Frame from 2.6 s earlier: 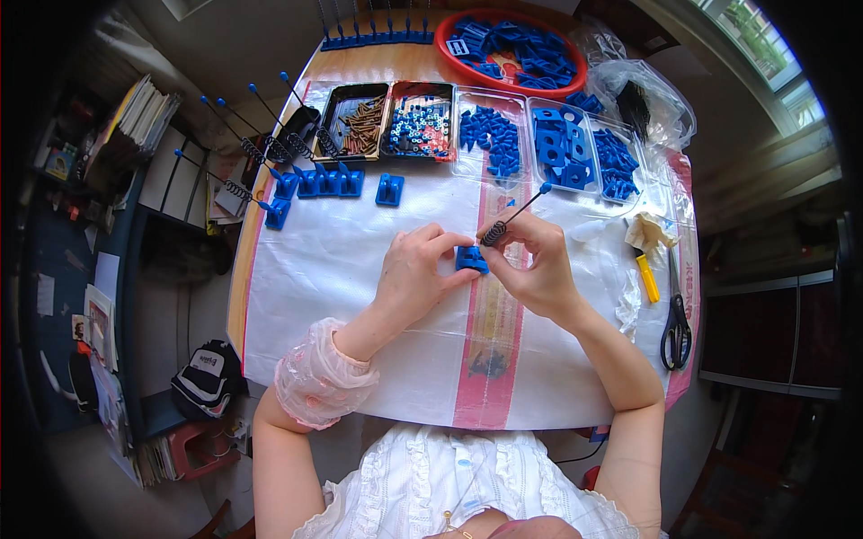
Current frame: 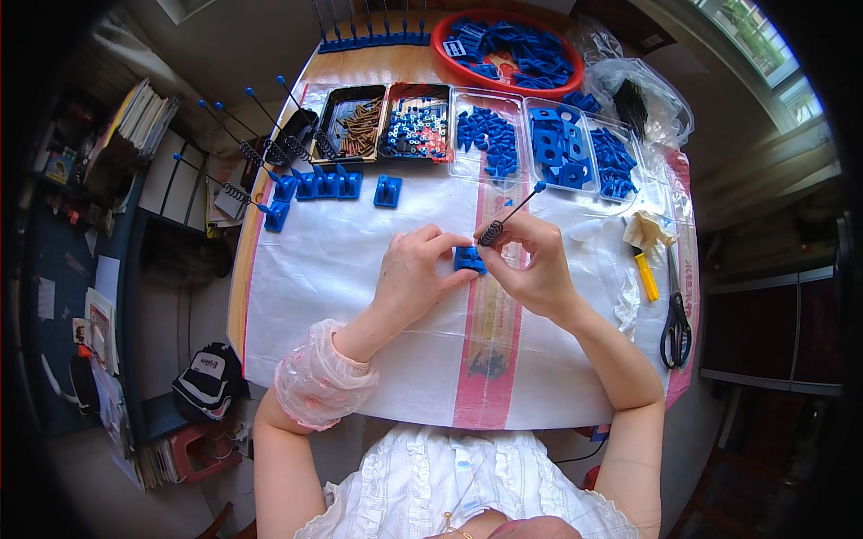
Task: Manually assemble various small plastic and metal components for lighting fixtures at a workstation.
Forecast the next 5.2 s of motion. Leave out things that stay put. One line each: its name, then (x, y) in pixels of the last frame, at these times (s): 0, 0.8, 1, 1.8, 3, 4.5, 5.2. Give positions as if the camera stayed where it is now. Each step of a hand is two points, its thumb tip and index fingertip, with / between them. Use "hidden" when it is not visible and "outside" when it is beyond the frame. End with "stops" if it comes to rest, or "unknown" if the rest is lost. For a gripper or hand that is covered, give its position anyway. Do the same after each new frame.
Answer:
left hand: (469, 274)/(467, 248) (469, 274)/(468, 248) (469, 275)/(468, 248) (470, 273)/(468, 248) (472, 272)/(465, 247) (491, 242)/(493, 216) (486, 243)/(497, 213)

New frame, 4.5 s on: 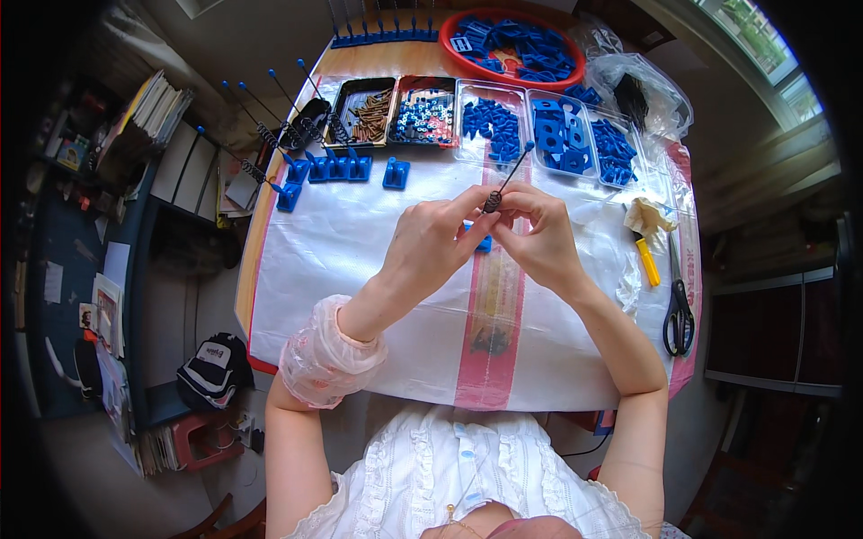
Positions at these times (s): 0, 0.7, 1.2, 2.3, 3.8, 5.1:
small white glue bottle: (588, 216) (588, 216) (588, 216) (621, 301) (575, 276) (575, 275)
right hand: (487, 219)/(482, 205) (636, 217)/(633, 203) (588, 224)/(599, 196) (617, 310)/(618, 295) (569, 282)/(578, 275) (570, 280)/(579, 274)

